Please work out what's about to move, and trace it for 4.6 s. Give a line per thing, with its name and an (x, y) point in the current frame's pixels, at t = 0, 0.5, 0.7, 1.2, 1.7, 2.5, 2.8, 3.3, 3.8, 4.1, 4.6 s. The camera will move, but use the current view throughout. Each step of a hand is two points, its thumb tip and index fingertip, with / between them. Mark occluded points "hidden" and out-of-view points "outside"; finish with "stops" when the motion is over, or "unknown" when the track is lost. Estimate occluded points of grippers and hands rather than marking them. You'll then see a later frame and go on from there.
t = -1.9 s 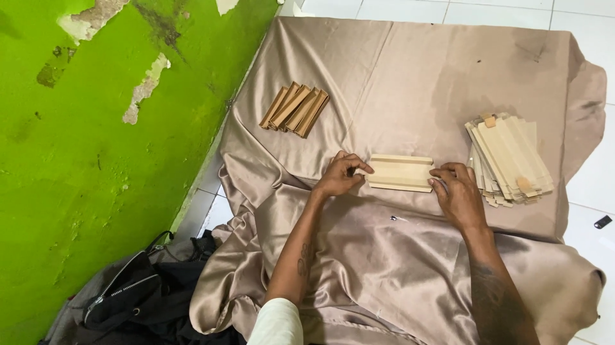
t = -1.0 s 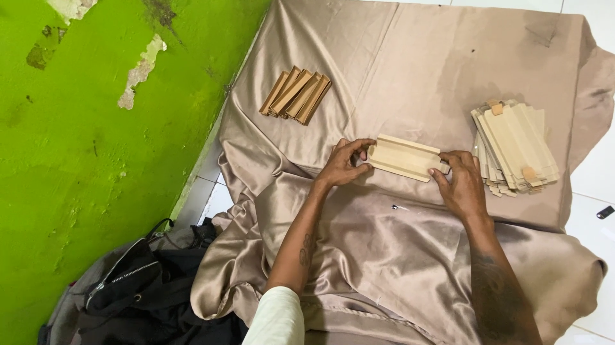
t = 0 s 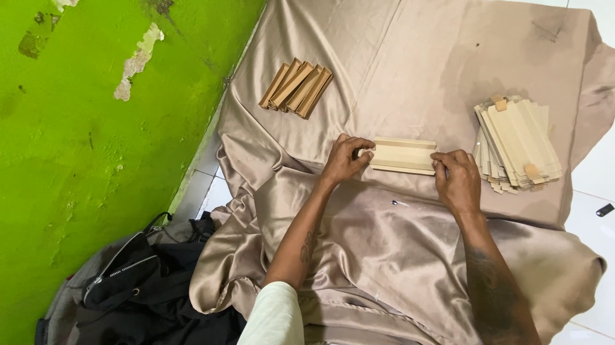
left hand: (370, 156)/(374, 149) (368, 158)/(374, 149) (365, 164)/(375, 149) (364, 163)/(373, 150) (372, 163)/(378, 152) (371, 169)/(374, 154) (372, 169)/(370, 155) (366, 167)/(369, 156) (367, 162)/(370, 153) stops

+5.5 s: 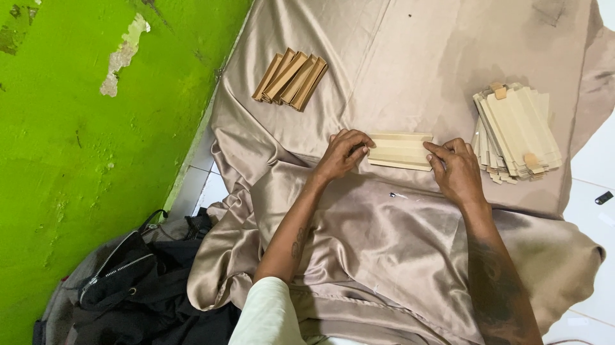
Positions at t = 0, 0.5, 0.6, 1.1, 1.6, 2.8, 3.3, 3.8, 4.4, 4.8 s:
left hand: (366, 149)/(372, 147) (370, 156)/(372, 149) (369, 156)/(372, 147) (366, 171)/(368, 160) (374, 168)/(371, 160) (372, 153)/(363, 154) (375, 162)/(377, 132) (376, 162)/(376, 156) (382, 158)/(382, 149) (409, 158)/(408, 150)
right hand: (431, 157)/(424, 146) (428, 159)/(425, 149) (427, 159)/(425, 148) (425, 181)/(426, 164) (427, 166)/(427, 160) (416, 161)/(427, 162) (416, 162)/(421, 147) (411, 166)/(413, 163) (418, 163)/(417, 155) (431, 161)/(430, 152)

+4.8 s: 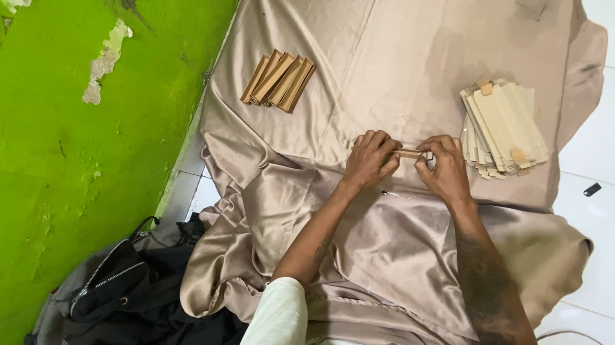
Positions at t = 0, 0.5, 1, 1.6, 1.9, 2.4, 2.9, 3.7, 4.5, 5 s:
tan cardboard box blank: (398, 152) (399, 151) (395, 150) (377, 170) (385, 177) (381, 176) (391, 146) (400, 147) (386, 149) (383, 148)
left hand: (398, 157)/(397, 150) (404, 155)/(402, 147) (403, 158)/(402, 149) (402, 169)/(402, 161) (402, 169)/(401, 161) (391, 150)/(382, 132) (395, 151)/(393, 131) (400, 151)/(401, 144) (405, 152)/(398, 151) (404, 152)/(403, 149)
right hand: (420, 159)/(419, 151) (423, 160)/(418, 155) (420, 155)/(422, 136) (410, 163)/(418, 141) (414, 158)/(422, 143) (399, 166)/(413, 137) (420, 151)/(413, 141) (410, 157)/(417, 143) (414, 154)/(415, 145) (414, 151)/(412, 146)

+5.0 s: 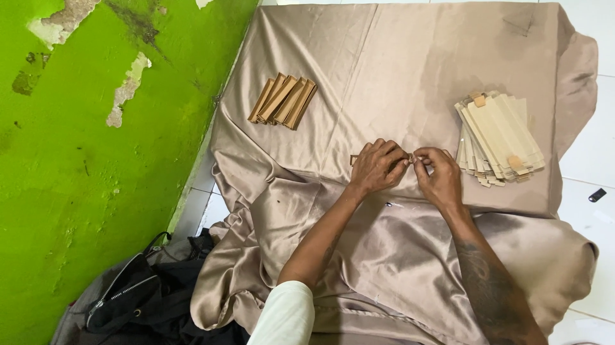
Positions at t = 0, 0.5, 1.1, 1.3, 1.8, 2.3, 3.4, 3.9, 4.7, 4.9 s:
tan cardboard box blank: (385, 159) (383, 160) (399, 159) (386, 157) (386, 164) (386, 166) (289, 101) (249, 99) (255, 102) (255, 102)
left hand: (405, 161)/(405, 160) (406, 169)/(403, 153) (393, 165)/(392, 154) (365, 157)/(364, 147) (376, 166)/(376, 161) (380, 171)/(379, 162) (276, 124)/(275, 117) (246, 118)/(247, 121) (374, 132)/(371, 124) (388, 132)/(384, 125)
right hand: (416, 161)/(413, 156) (408, 158)/(418, 146) (418, 159)/(414, 159) (415, 160)/(413, 158) (399, 173)/(397, 162) (394, 177)/(389, 162) (399, 172)/(407, 152) (397, 175)/(404, 155) (400, 179)/(405, 159) (398, 179)/(403, 160)

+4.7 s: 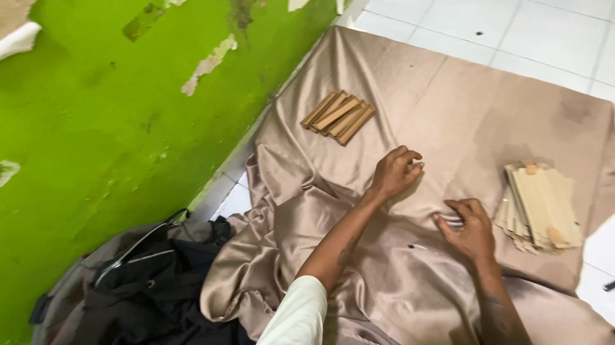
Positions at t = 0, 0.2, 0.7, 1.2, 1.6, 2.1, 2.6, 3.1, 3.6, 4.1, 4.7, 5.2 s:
tan cardboard box blank: (548, 203) (548, 203) (548, 203) (540, 199) (538, 201) (480, 186) (449, 185) (438, 183) (433, 182) (440, 177) (438, 180) (433, 177)
left hand: (422, 168)/(420, 160) (432, 171)/(428, 164) (428, 173)/(424, 168) (425, 174)/(420, 170) (425, 172)/(420, 168) (435, 185)/(439, 159) (424, 185)/(419, 177) (406, 167)/(410, 164) (399, 161)/(403, 161) (409, 178)/(409, 170) (410, 174)/(408, 172) (421, 183)/(421, 186)
right hand: (436, 219)/(445, 201) (434, 218)/(444, 202) (463, 207)/(474, 188) (524, 207)/(524, 204) (513, 210)/(517, 211) (468, 207)/(469, 194) (457, 211)/(466, 202) (471, 207)/(478, 209) (451, 212)/(453, 202) (458, 201)/(460, 196) (457, 204)/(451, 200) (450, 206)/(439, 199)

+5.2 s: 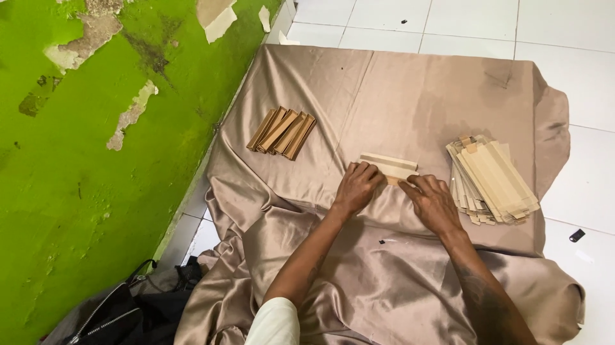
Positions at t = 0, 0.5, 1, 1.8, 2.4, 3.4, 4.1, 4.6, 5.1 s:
tan cardboard box blank: (388, 170) (388, 171) (396, 170) (397, 171) (397, 170) (395, 171) (400, 181) stops
left hand: (378, 177)/(378, 181) (374, 180)/(368, 180) (384, 184)/(384, 177) (385, 185)/(380, 183) (390, 186)/(383, 185) (383, 176)/(378, 165) (384, 181)/(381, 177) (381, 180)/(383, 175) (387, 190)/(380, 190)
right hand: (411, 194)/(400, 189) (419, 194)/(413, 189) (407, 190)/(399, 185) (409, 195)/(403, 188) (407, 194)/(397, 186) (393, 201)/(391, 192) (407, 191)/(404, 187) (419, 186)/(413, 177) (410, 194)/(399, 187)

